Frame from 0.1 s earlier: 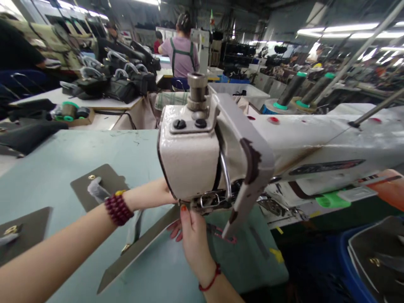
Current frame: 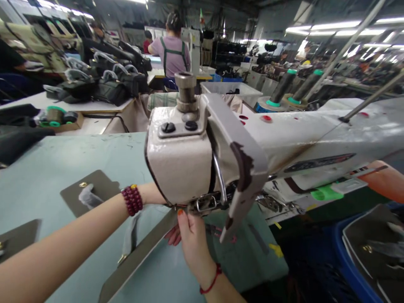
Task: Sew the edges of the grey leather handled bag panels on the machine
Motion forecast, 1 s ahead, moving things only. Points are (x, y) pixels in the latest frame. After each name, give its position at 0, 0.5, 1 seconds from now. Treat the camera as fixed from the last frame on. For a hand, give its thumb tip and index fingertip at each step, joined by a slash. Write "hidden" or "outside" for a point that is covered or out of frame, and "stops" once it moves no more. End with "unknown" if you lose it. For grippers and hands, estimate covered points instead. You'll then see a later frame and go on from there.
grey leather panel with wrapped handle: (140, 251) (156, 263) (194, 273)
right hand: (180, 208)/(174, 229) (181, 212)/(177, 237) (193, 218)/(200, 237)

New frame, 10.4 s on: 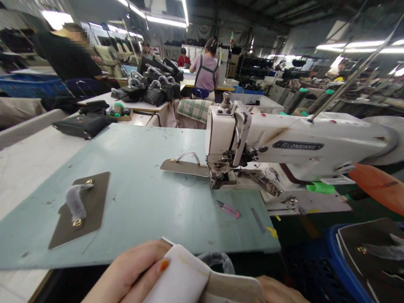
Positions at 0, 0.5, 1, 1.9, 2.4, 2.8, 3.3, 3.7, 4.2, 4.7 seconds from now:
grey leather panel with wrapped handle: hidden (201, 266) (190, 269) (200, 274) (198, 278) (206, 278) (208, 270) (205, 270) (205, 269) (195, 243)

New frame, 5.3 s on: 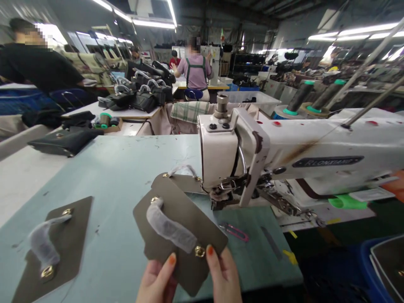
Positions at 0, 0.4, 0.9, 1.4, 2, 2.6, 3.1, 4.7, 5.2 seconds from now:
grey leather panel with wrapped handle: (184, 183) (184, 183) (184, 183) (184, 183) (184, 183) (184, 183) hidden (136, 212) (140, 194)
grey leather panel with wrapped handle: (179, 231) (181, 207) (189, 198) (190, 191) (187, 193) (184, 190) (174, 199) (184, 219) (184, 219)
pink thread snips: (235, 231) (235, 231) (235, 231) (235, 231) (235, 231) (235, 231) (235, 231) (199, 202) (209, 208)
left hand: (166, 250)/(171, 233) (182, 207)/(181, 198) (193, 188)/(192, 185) (197, 202)/(193, 217) (197, 202)/(194, 214) (195, 199)/(189, 211) (199, 213)/(197, 227) (124, 195)/(125, 192) unknown
right hand: (213, 245)/(205, 241) (208, 219)/(209, 239) (213, 205)/(208, 219) (210, 207)/(204, 218) (210, 203)/(202, 217) (206, 201)/(195, 214) (207, 204)/(204, 221) (202, 209)/(207, 209) (212, 216)/(214, 216)

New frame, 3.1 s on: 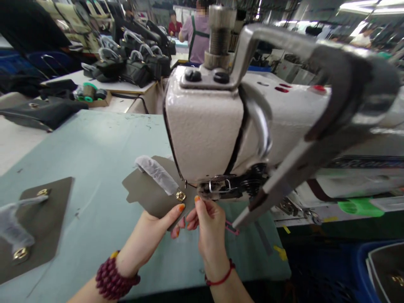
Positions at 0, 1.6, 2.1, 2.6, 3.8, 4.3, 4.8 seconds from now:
grey leather panel with wrapped handle: hidden (104, 204) (111, 180) (118, 159) hidden hidden hidden
grey leather panel with wrapped handle: (161, 187) (172, 207) (172, 207) (172, 207) (140, 217) (148, 209) (147, 206)
pink thread snips: (231, 228) (186, 194) (198, 201) (230, 226) (241, 219) stops
left hand: (185, 206)/(182, 222) (88, 183)/(94, 178) unknown
right hand: (196, 196)/(191, 215) (190, 202)/(196, 202) (201, 210)/(204, 209) (232, 230)/(226, 236) (203, 211)/(198, 225) (204, 201)/(198, 215) (212, 212)/(198, 213)

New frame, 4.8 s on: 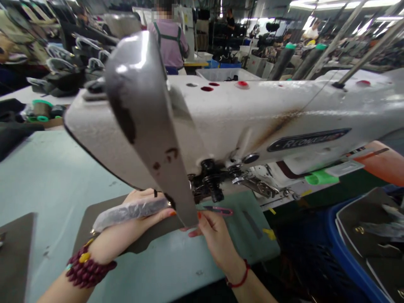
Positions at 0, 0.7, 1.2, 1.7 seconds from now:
grey leather panel with wrapped handle: (129, 223) (133, 224) (136, 220) (127, 211)
right hand: (196, 212)/(184, 216) (188, 214)/(183, 229) (187, 204)/(180, 221) (185, 195)/(180, 221)

